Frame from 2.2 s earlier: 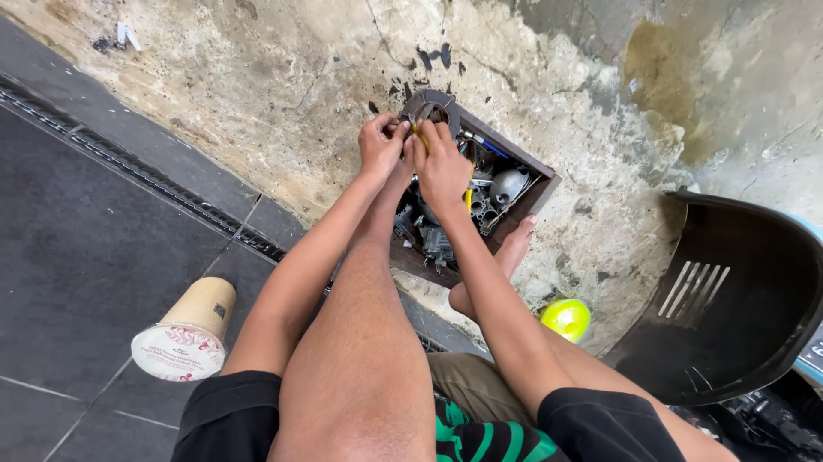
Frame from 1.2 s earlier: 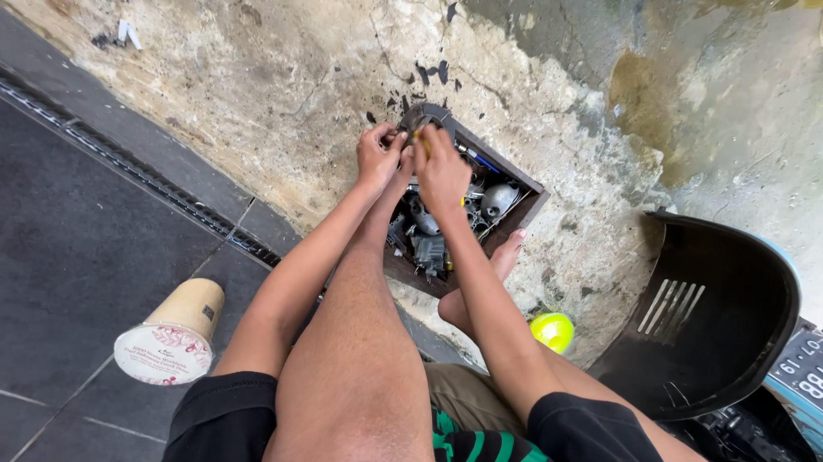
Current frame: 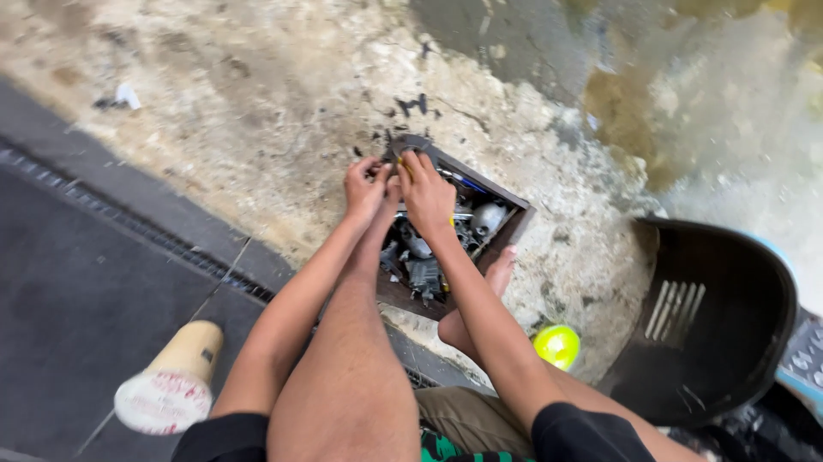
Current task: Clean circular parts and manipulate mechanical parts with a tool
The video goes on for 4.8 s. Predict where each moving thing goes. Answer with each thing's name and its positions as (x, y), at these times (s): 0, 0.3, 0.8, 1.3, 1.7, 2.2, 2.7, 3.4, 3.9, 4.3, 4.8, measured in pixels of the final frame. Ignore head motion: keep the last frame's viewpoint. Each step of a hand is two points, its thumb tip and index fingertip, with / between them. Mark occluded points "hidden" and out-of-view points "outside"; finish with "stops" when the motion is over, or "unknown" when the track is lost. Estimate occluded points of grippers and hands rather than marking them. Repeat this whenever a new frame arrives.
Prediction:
right hand: (400, 167)/(405, 164) (400, 165)/(404, 164) (390, 165)/(398, 166) (391, 164)/(398, 162) (397, 161)/(403, 160) (400, 156)/(407, 156) (395, 163)/(404, 164) (389, 168)/(396, 171) (393, 150)/(399, 150) (392, 170)/(400, 169) (395, 164)/(402, 166)

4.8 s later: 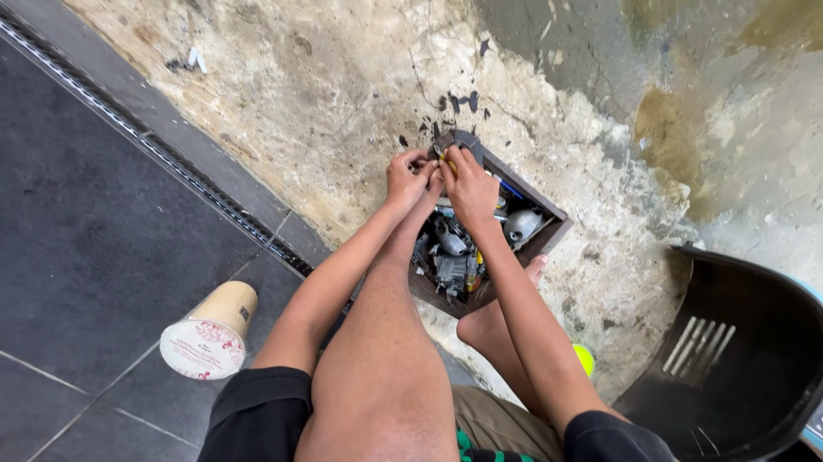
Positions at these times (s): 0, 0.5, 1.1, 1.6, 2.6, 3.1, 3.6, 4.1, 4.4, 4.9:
dark ring-shaped clutch plate: (457, 153) (456, 157) (456, 157) (458, 154) (456, 155) (455, 153) (462, 53) (433, 99) (380, 91) (369, 102)
yellow and gray utility knife: (450, 163) (451, 171) (452, 171) (453, 166) (484, 166) (602, 224) (578, 158) (551, 214) (523, 194) (511, 154)
wooden box of parts: (481, 230) (481, 230) (481, 230) (481, 230) (481, 230) (481, 230) (485, 159) (482, 218) (453, 207) (428, 183)
left hand: (436, 162)/(430, 155) (436, 167)/(430, 160) (437, 164)/(431, 159) (437, 162)/(431, 156) (436, 161)/(430, 156) (435, 159)/(432, 155) (446, 56)/(438, 52) (413, 101)/(404, 98) (355, 97)/(346, 93) (348, 109)/(337, 108)
right hand: (441, 161)/(447, 164) (439, 166)/(447, 167) (439, 165)/(445, 166) (441, 162)/(447, 160) (473, 158)/(479, 148) (588, 204)/(606, 224) (568, 146)/(570, 160) (529, 197)/(545, 210) (508, 184)/(528, 190) (496, 149)/(512, 142)

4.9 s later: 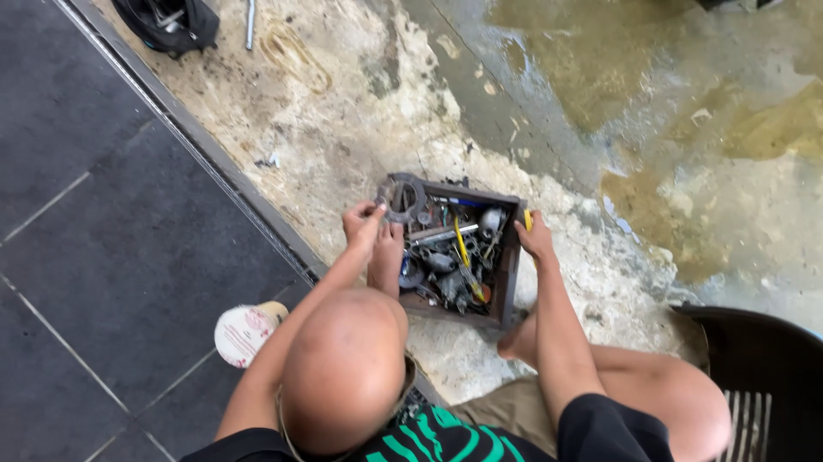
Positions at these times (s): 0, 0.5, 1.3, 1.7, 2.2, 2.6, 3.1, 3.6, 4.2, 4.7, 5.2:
dark ring-shaped clutch plate: (401, 199) (448, 166) (464, 185) (466, 180) stops
yellow and gray utility knife: (529, 223) (694, 162) (548, 191) (488, 195) (511, 189) (488, 203) (492, 193) (509, 187) (503, 182) (474, 189) (470, 187)
wooden box of parts: (454, 252) (527, 213) stops
left hand: (386, 206)/(378, 207) (430, 180)/(429, 183) (448, 189)/(440, 185) (448, 188)/(442, 185) (452, 192)/(444, 191) stops
right hand: (514, 221)/(527, 213) (680, 185)/(698, 159) (542, 202)/(540, 185) (485, 205)/(478, 184) (512, 200)/(503, 179) (487, 213)/(477, 191) (489, 202)/(483, 179) (502, 193)/(500, 172) (497, 193)/(494, 168) (469, 196)/(459, 183) (467, 192)/(461, 187)

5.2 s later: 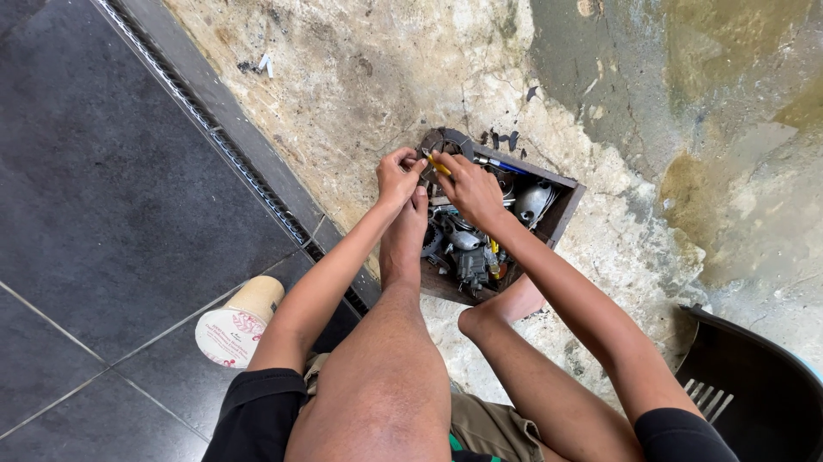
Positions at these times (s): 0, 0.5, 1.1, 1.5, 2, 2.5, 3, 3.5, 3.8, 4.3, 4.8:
dark ring-shaped clutch plate: (446, 155) (444, 155) (447, 155) (448, 155) (447, 153) (446, 154) (445, 153) (428, 140) (439, 123) (444, 136) (447, 148)
yellow and gray utility knife: (441, 168) (443, 157) (433, 167) (439, 159) (436, 156) (435, 159) (442, 172) (509, 205) (502, 198) (531, 212) (562, 204)
left hand: (426, 161)/(420, 156) (426, 162)/(418, 156) (428, 164)/(420, 157) (428, 162)/(418, 155) (427, 158)/(419, 153) (426, 161)/(418, 157) (426, 161)/(420, 155) (409, 140)/(400, 137) (419, 127)/(417, 127) (423, 139)/(416, 134) (428, 156)/(421, 151)
right hand: (435, 173)/(432, 165) (438, 164)/(436, 149) (432, 171)/(429, 159) (436, 168)/(432, 151) (433, 168)/(432, 150) (431, 169)/(430, 155) (433, 178)/(436, 167) (499, 216)/(500, 186) (497, 206)/(500, 187) (520, 214)/(528, 192) (546, 203)/(558, 184)

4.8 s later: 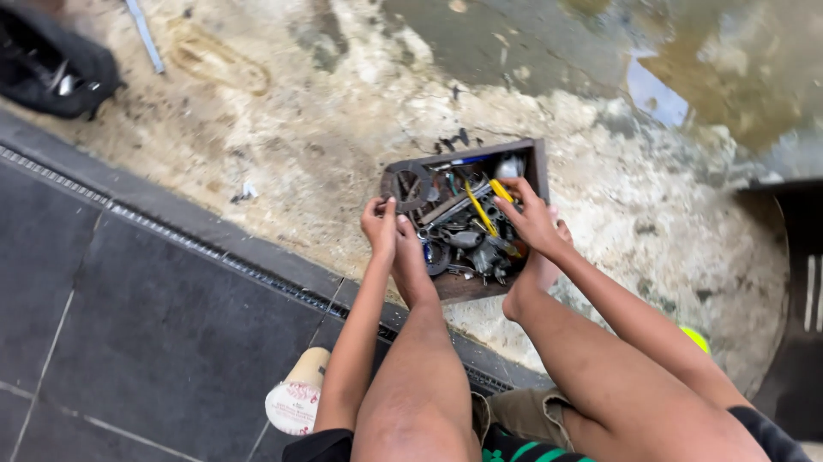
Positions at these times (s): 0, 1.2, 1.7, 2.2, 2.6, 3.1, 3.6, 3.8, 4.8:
dark ring-shaped clutch plate: (406, 186) (393, 170) (393, 173) (395, 163) (387, 156) (391, 156) (381, 165) stops
yellow and gray utility knife: (503, 194) (513, 194) (513, 194) (510, 196) (508, 200) (507, 202) (490, 207) (464, 181) (464, 181)
left hand: (392, 200)/(387, 198) (390, 203)/(392, 216) (394, 207)/(392, 216) (375, 177)/(377, 176) (366, 167)/(368, 167) (370, 169)/(371, 170) (360, 176)/(358, 176) (354, 174)/(353, 175) (355, 174)/(352, 175)
right hand: (492, 198)/(498, 177) (505, 193)/(511, 181) (506, 193)/(513, 180) (504, 197)/(511, 183) (502, 198)/(509, 184) (499, 202)/(507, 186) (489, 219)/(489, 200) (535, 206)/(546, 183) (504, 190)/(512, 215)

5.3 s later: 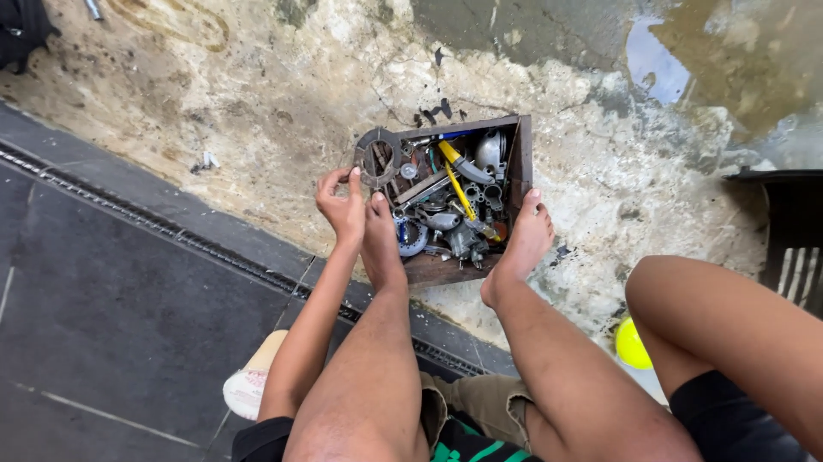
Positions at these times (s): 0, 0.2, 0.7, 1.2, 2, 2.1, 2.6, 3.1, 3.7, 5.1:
dark ring-shaped clutch plate: (378, 157) (378, 160) (380, 163) (380, 167) (377, 170) (375, 170) (372, 171) stops
left hand: (357, 172)/(354, 172) (357, 173)/(354, 174) (363, 177)/(358, 176) (396, 202)/(395, 214) (357, 183)/(352, 183) (357, 184)/(352, 183) (354, 185)/(350, 185) (355, 186)/(350, 184) (354, 189)/(350, 188) (356, 191)/(351, 192)
right hand: (534, 187)/(534, 208) (531, 193)/(531, 212) (525, 169)/(563, 142) (494, 216)/(501, 194) (491, 222)/(497, 201) stops

